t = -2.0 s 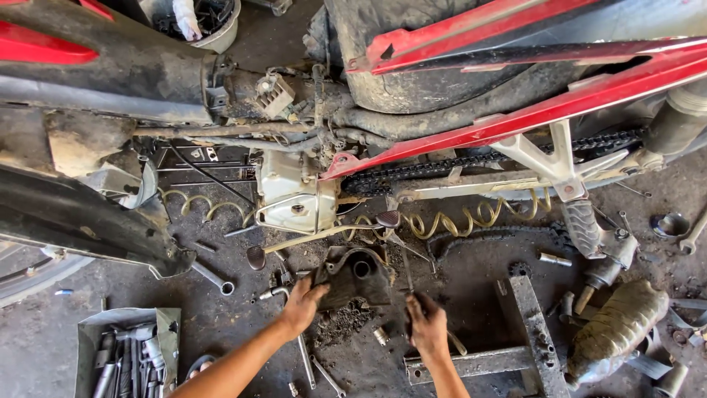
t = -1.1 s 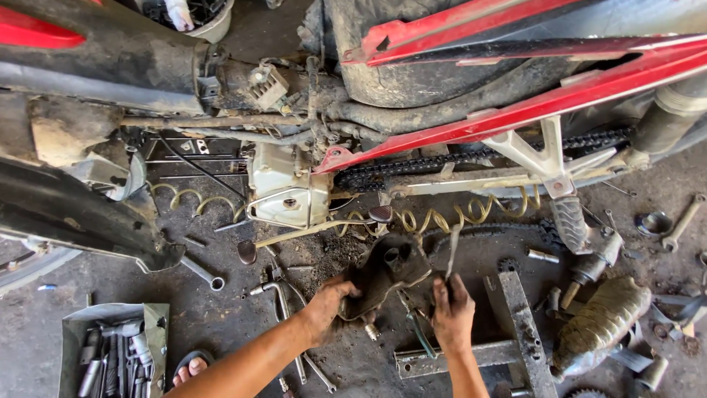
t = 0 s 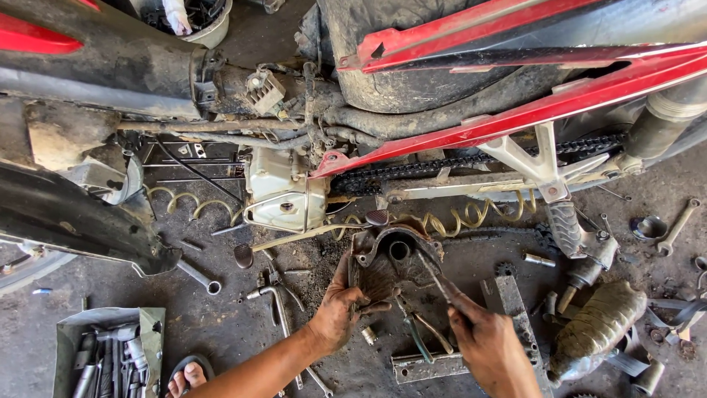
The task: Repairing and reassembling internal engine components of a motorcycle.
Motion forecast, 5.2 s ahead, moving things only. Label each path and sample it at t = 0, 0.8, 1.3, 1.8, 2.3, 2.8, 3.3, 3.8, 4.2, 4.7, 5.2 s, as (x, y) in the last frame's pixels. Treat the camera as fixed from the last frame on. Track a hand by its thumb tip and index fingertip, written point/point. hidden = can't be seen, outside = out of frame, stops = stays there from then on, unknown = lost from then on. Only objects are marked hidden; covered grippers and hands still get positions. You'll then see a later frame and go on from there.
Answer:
silver sprocket cover with greasy inside: (393, 263) (395, 265) (399, 277) (381, 280) (337, 291) (326, 291) (327, 293) (330, 291) (335, 288) stops
flat screwdriver: (439, 283) (425, 320) (430, 302) (402, 303) (356, 309) (322, 332) (344, 325) (335, 320) (343, 316) stops
left hand: (369, 298)/(356, 243) (370, 293)/(358, 244) (368, 301)/(370, 256) (348, 281)/(371, 254) (321, 279)/(339, 263) (307, 273)/(334, 261) (306, 273)/(320, 261) (310, 273)/(321, 258) (313, 272)/(324, 258) (316, 268)/(316, 267) (317, 268)/(323, 262)
right hand: (454, 319)/(447, 298) (443, 331)/(430, 297) (436, 317)/(429, 307) (407, 312)/(397, 315) (357, 317)/(355, 313) (330, 346)/(340, 340) (358, 319)/(353, 320) (335, 333)/(341, 334) (343, 332)/(348, 332) (333, 332)/(335, 340) (349, 321)/(342, 322)

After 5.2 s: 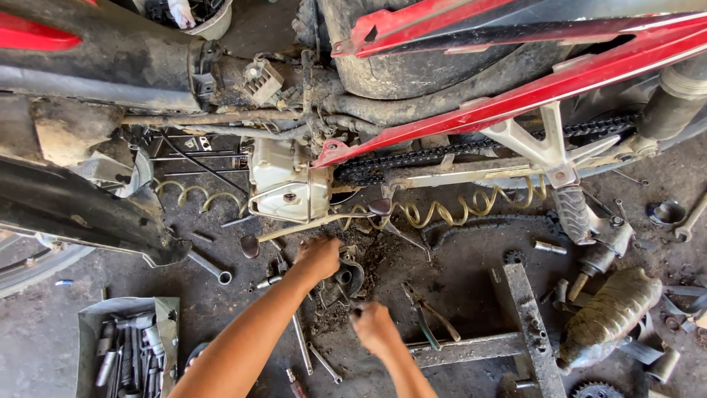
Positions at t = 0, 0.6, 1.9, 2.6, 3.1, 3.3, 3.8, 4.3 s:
silver sprocket cover with greasy inside: (346, 275) (352, 273) (361, 272) (367, 274) (366, 275) (364, 275) (337, 257) (355, 264)
flat screwdriver: (350, 303) (356, 297) (363, 297) (381, 296) (367, 310) (368, 310) (389, 320) (344, 372)
left hand: (328, 257)/(334, 252) (332, 263)/(342, 259) (355, 264)/(357, 255) (361, 268)/(364, 261) (362, 270)/(366, 260) (356, 265)/(362, 260) (302, 273)/(306, 256) (317, 280)/(318, 261)
right hand: (361, 310)/(354, 311) (359, 304)/(360, 295) (368, 306)/(370, 306) (383, 299)/(375, 303) (365, 308)/(365, 316) (370, 305)/(364, 316) (389, 328)/(382, 317) (346, 370)/(349, 369)

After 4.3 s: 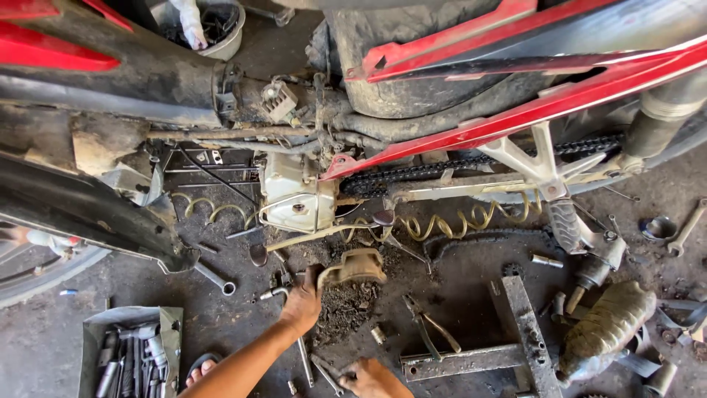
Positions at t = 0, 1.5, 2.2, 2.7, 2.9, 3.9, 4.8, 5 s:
silver sprocket cover with greasy inside: (353, 270) (446, 210) (443, 198) (448, 196) (447, 195) (390, 201) (378, 190) (376, 188)
left hand: (316, 285)/(318, 266) (337, 251)/(344, 235) (365, 243)/(359, 212) (390, 244)/(376, 229) (391, 240)/(376, 230) (361, 225)/(363, 205) (322, 251)/(357, 225) (320, 245)/(355, 223)
right hand: (345, 374)/(348, 373) (467, 243)/(464, 241) (437, 233)/(426, 208) (438, 219)/(444, 218) (433, 222)/(439, 223) (396, 235)/(402, 230) (393, 216)/(422, 210) (391, 217)/(421, 212)

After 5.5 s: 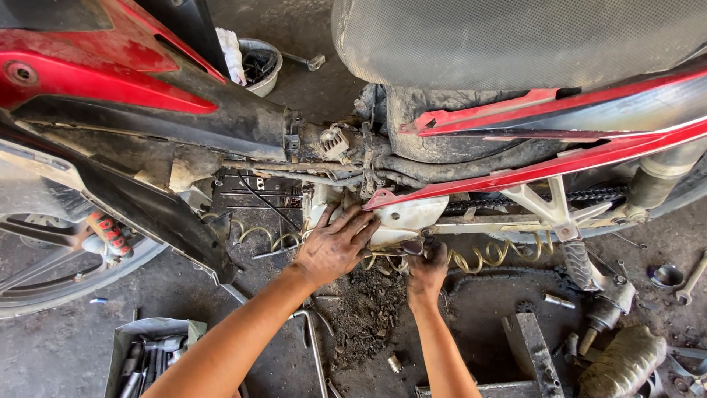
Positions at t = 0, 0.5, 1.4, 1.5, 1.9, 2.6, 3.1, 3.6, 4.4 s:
left hand: (373, 247)/(376, 225) (379, 236)/(381, 225) (377, 239)/(380, 222) (375, 240)/(381, 222) (373, 234)/(377, 230) (370, 232)/(373, 230) (374, 231)/(376, 228) (375, 238)/(381, 221) (380, 236)/(380, 227)
right hand: (409, 247)/(424, 242) (407, 242)/(420, 239) (397, 321)/(395, 321) (399, 318)/(401, 311) (405, 246)/(405, 243) (394, 223)/(390, 224) (401, 223)/(416, 224) (408, 308)/(400, 294) (394, 273)/(393, 272)

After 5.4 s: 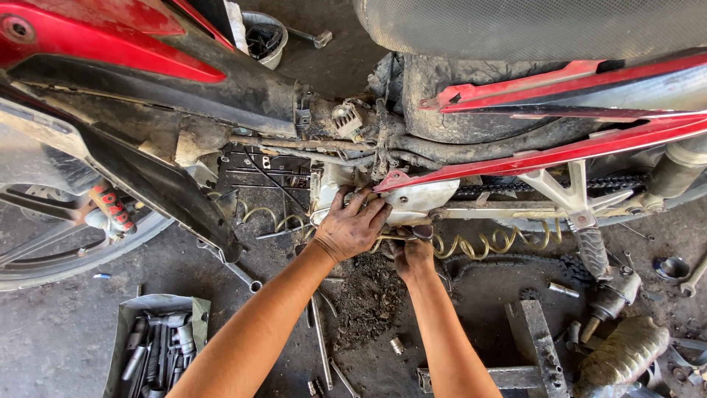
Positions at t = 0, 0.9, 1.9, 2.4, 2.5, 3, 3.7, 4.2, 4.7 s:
silver sprocket cover with greasy inside: (416, 202) (417, 203) (385, 196) (379, 198) (377, 198) (371, 200) (404, 213) (392, 204) (396, 204)
T-handle socket wrench: hidden hidden hidden hidden hidden hidden (610, 373) (372, 308) (384, 299)
left hand: (387, 216)/(386, 206) (392, 224)/(392, 209) (358, 222)/(365, 204) unknown
right hand: (410, 232)/(409, 222) (401, 224)/(393, 220) (674, 307)/(672, 299) (635, 307)/(629, 301) (634, 303)/(632, 301) (678, 308)/(675, 314) outside (370, 290)/(358, 286) (374, 270)/(373, 266)

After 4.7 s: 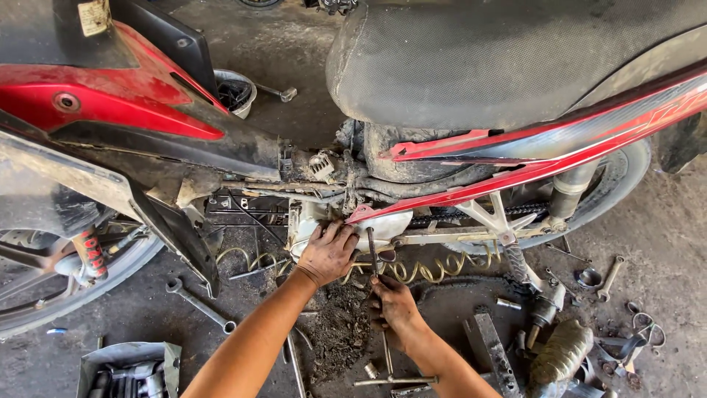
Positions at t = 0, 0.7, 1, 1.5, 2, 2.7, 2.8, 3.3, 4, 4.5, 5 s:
left hand: (358, 250)/(357, 229) (358, 248)/(358, 229) (361, 247)/(359, 235) (361, 247)/(360, 235) (360, 267)/(359, 260) (404, 328)/(391, 335) (400, 324)/(403, 329) (398, 322)/(403, 327) (402, 331)/(398, 331) (402, 330)/(402, 330) (404, 325)/(396, 328)
right hand: (370, 285)/(369, 282) (385, 268)/(373, 271) (381, 260)/(381, 264) (380, 249)/(372, 260) (384, 246)/(378, 256) (371, 241)/(370, 249) (373, 239)/(368, 248) (378, 240)/(370, 245) (375, 244)/(370, 248) (379, 244)/(368, 248) (371, 249)/(367, 254)

